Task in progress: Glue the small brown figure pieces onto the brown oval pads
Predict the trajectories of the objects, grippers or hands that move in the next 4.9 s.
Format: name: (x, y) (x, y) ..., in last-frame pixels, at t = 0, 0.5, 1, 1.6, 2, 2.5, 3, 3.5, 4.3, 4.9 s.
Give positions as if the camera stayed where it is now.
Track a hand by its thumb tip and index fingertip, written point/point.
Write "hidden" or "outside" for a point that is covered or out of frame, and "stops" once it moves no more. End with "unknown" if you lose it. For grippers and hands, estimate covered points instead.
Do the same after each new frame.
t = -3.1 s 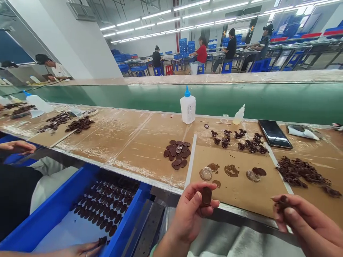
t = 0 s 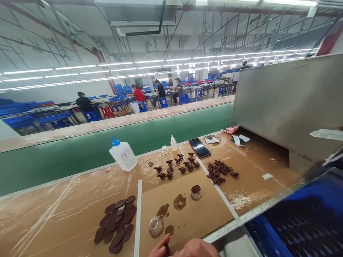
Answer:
small brown horse figure: hidden outside (189, 214) (165, 218) (162, 221) (160, 224) stops

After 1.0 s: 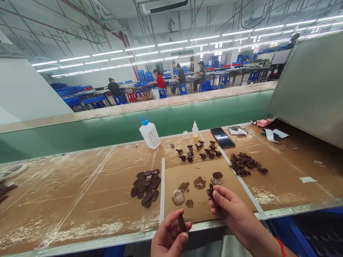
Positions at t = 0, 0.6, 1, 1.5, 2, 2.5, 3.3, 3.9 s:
brown oval pad: (182, 224) (165, 233) (167, 240) (165, 233) (165, 232) stops
small brown horse figure: (211, 191) (187, 190) (184, 191) (181, 193) stops
left hand: (186, 232)/(177, 215) (167, 240)/(163, 221) (174, 253)/(165, 229) (169, 243)/(164, 224) (171, 241)/(165, 222) (169, 240)/(165, 222) (170, 239)/(166, 221) (171, 238)/(166, 221)
right hand: (213, 192)/(209, 196) (183, 192)/(186, 194) unknown

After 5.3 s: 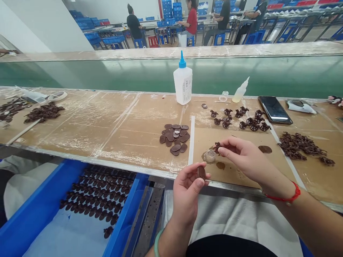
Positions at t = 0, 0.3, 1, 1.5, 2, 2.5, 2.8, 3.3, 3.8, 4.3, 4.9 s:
brown oval pad: (202, 173) (202, 173) (201, 174) (202, 174) (216, 179) (235, 183) (240, 181) (226, 179) (208, 170) (207, 169) (206, 169)
small brown horse figure: (218, 147) (215, 147) (213, 148) (213, 148) (232, 155) (251, 165) (256, 167) (261, 145) (285, 139) (272, 138) (269, 137)
left hand: (204, 179)/(199, 165) (205, 178)/(200, 166) (204, 179)/(200, 166) (204, 178)/(199, 166) (221, 189)/(212, 169) (242, 197)/(231, 173) (247, 196)/(234, 171) (233, 191)/(221, 170) (210, 175)/(202, 163) (208, 173)/(202, 162) (207, 172)/(202, 162)
right hand: (218, 148)/(218, 152) (216, 148)/(216, 152) (212, 148)/(214, 153) (212, 149)/(216, 154) (234, 153)/(225, 159) (250, 162)/(244, 167) (260, 166)/(250, 166) (263, 149)/(257, 149) (282, 139)/(280, 144) (269, 137)/(270, 143) (264, 138)/(270, 143)

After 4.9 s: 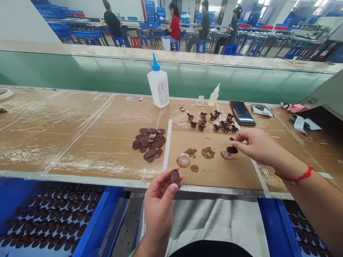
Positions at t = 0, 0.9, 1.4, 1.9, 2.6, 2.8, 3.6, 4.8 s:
brown oval pad: (175, 178) (209, 194) (209, 194) (210, 196) (211, 200) (212, 199) (215, 203) (215, 199)
small brown horse figure: (236, 141) (223, 184) (217, 190) (216, 194) (217, 198) (218, 199) (223, 202) (225, 199)
left hand: (176, 182)/(172, 171) (215, 211)/(204, 184) (216, 210)/(203, 185) (217, 212)/(205, 187) (219, 219)/(206, 193) (222, 220)/(208, 195) (226, 227)/(209, 197) (226, 220)/(210, 195)
right hand: (232, 141)/(238, 146) (224, 186)/(214, 181) (219, 190)/(214, 195) (220, 195)/(214, 199) (221, 198)/(216, 203) (222, 199)/(219, 203) (227, 202)/(228, 209) (227, 199)/(229, 204)

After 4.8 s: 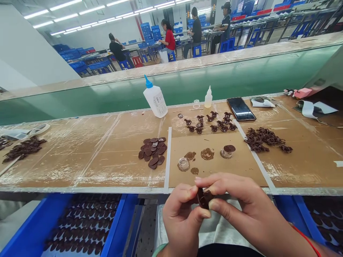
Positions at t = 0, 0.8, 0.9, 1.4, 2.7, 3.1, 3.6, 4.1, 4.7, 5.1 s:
brown oval pad: (202, 198) (202, 200) (202, 199) (203, 199) (207, 194) (207, 195) (208, 195) (208, 195) (218, 186) (222, 182)
small brown horse figure: (207, 198) (207, 199) (207, 199) (208, 199) (213, 193) (213, 193) (213, 194) (214, 194) (229, 180) (236, 181)
left hand: (210, 216)/(198, 195) (212, 219)/(198, 197) (212, 219)/(198, 197) (213, 219)/(198, 196) (217, 212)/(203, 193) stops
right hand: (210, 197)/(210, 201) (210, 198)/(210, 204) (209, 196)/(209, 202) (212, 199)/(210, 201) (217, 192)/(214, 195) (216, 194)/(214, 197) (216, 193)/(215, 197) (217, 191)/(218, 198) (227, 185)/(238, 194) (241, 184)/(238, 186)

